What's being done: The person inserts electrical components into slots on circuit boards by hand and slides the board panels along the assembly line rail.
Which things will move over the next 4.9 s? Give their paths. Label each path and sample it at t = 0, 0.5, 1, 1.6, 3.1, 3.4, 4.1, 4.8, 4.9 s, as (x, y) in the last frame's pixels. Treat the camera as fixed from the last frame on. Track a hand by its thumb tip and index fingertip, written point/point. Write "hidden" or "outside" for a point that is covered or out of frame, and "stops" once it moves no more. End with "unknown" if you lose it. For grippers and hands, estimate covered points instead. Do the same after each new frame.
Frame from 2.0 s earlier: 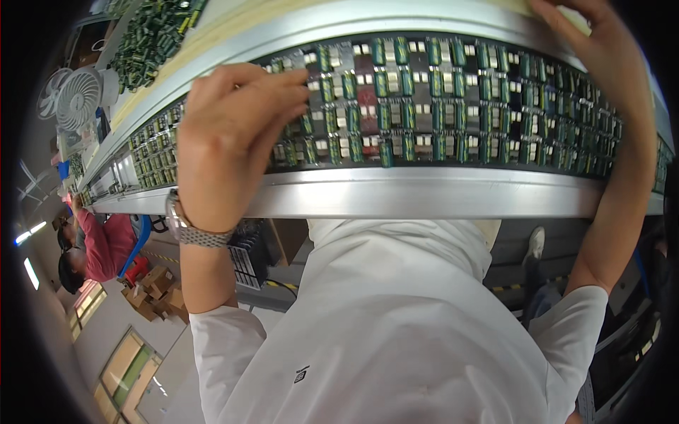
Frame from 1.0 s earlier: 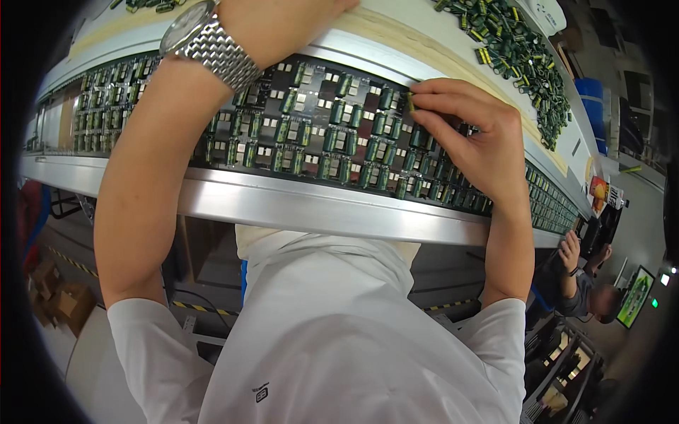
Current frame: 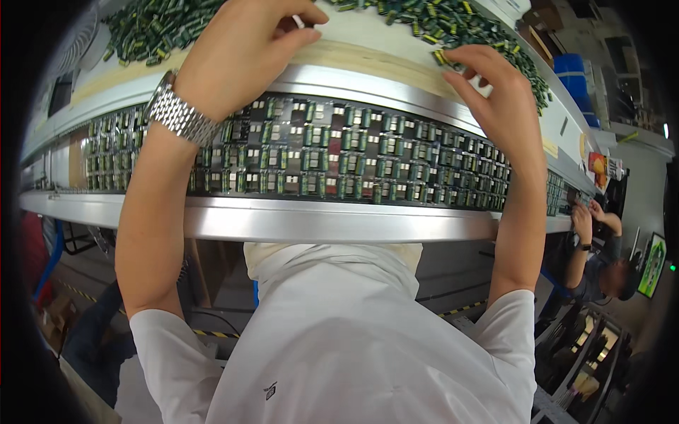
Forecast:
green capacitor: (300, 22) (278, 124) (284, 127) (272, 127) hidden hidden hidden hidden hidden
green capacitor: hidden hidden hidden hidden hidden hidden (493, 150) (463, 132) (455, 136)
circuit board panel: (217, 148) (217, 148) (217, 148) (217, 148) hidden hidden (274, 140) (309, 143) (309, 143)
circuit board panel: (424, 161) (424, 161) (424, 161) (424, 161) hidden (374, 122) (499, 184) (484, 176) (484, 176)
left hand: (311, 34)/(311, 26) (263, 134)/(277, 108) (263, 135)/(285, 110) (258, 138)/(271, 113) unknown
right hand: (447, 77)/(446, 58) (442, 63)/(439, 53) (453, 69)/(455, 60) (443, 84)/(450, 70) (403, 64)/(398, 59) (430, 52)/(419, 31) (498, 162)/(499, 149) (471, 146)/(469, 135) (465, 147)/(464, 138)

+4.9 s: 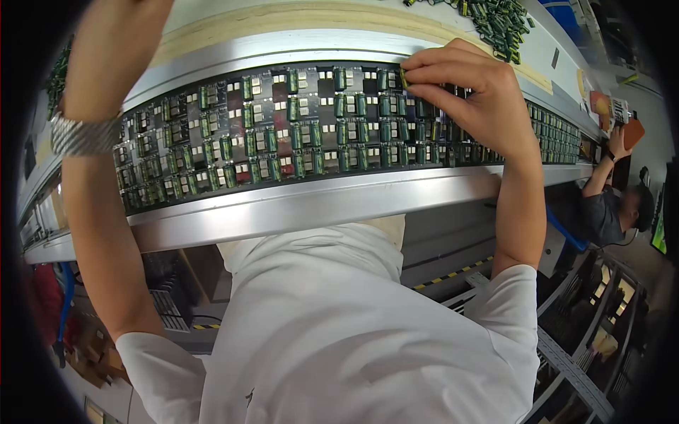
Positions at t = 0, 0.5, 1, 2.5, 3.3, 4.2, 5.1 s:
green capacitor: hidden (171, 22) outside (292, 42) (296, 92) hidden hidden
left hand: outside (163, 34)/(175, 9) outside (283, 49)/(296, 31) (278, 103)/(291, 74) (275, 105)/(287, 81) outside
right hand: (417, 90)/(413, 78) (380, 94)/(371, 84) (410, 91)/(403, 80) (416, 87)/(407, 72) (412, 5)/outside (388, 20)/(380, 5) (368, 66)/(353, 47)

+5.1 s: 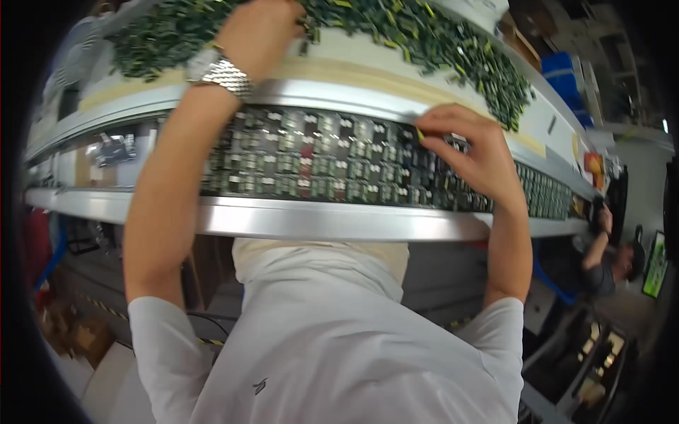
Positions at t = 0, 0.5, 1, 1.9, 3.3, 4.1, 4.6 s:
green capacitor: (419, 134) (415, 136) (416, 135) (435, 148) hidden hidden hidden
green capacitor: hidden hidden hidden hidden hidden (385, 99) (394, 140)
right hand: (427, 142)/(420, 125) (420, 146)/(419, 135) (420, 145)/(420, 136) (439, 89)/(436, 77) (436, 90)/(434, 78) (384, 114)/(370, 102) (399, 153)/(399, 140)

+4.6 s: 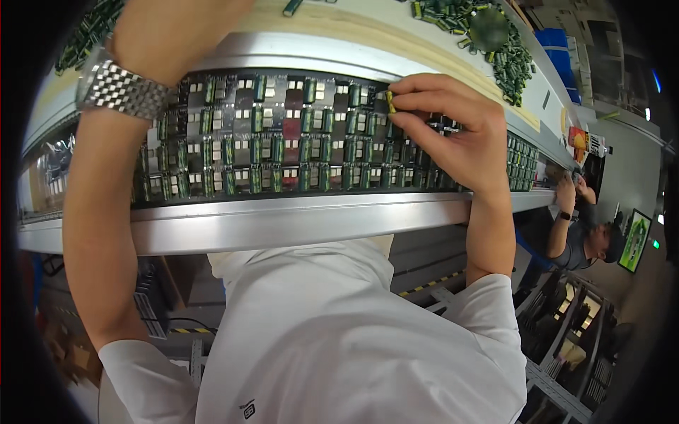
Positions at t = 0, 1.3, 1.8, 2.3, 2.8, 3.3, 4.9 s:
green capacitor: (390, 102) (410, 107) (410, 107) (410, 107) (410, 107) hidden hidden
green capacitor: hidden (275, 89) (273, 103) (271, 116) (278, 117) hidden hidden
green capacitor: hidden hidden hidden hidden hidden (375, 87) (356, 90)
left hand: outside (260, 107)/(275, 81) unknown
right hand: (396, 118)/(398, 102) (447, 37)/(449, 31) (443, 40)/(454, 38) (449, 44)/(454, 36) (462, 40)/(461, 30) (389, 98)/(384, 81) (370, 103)/(363, 88)

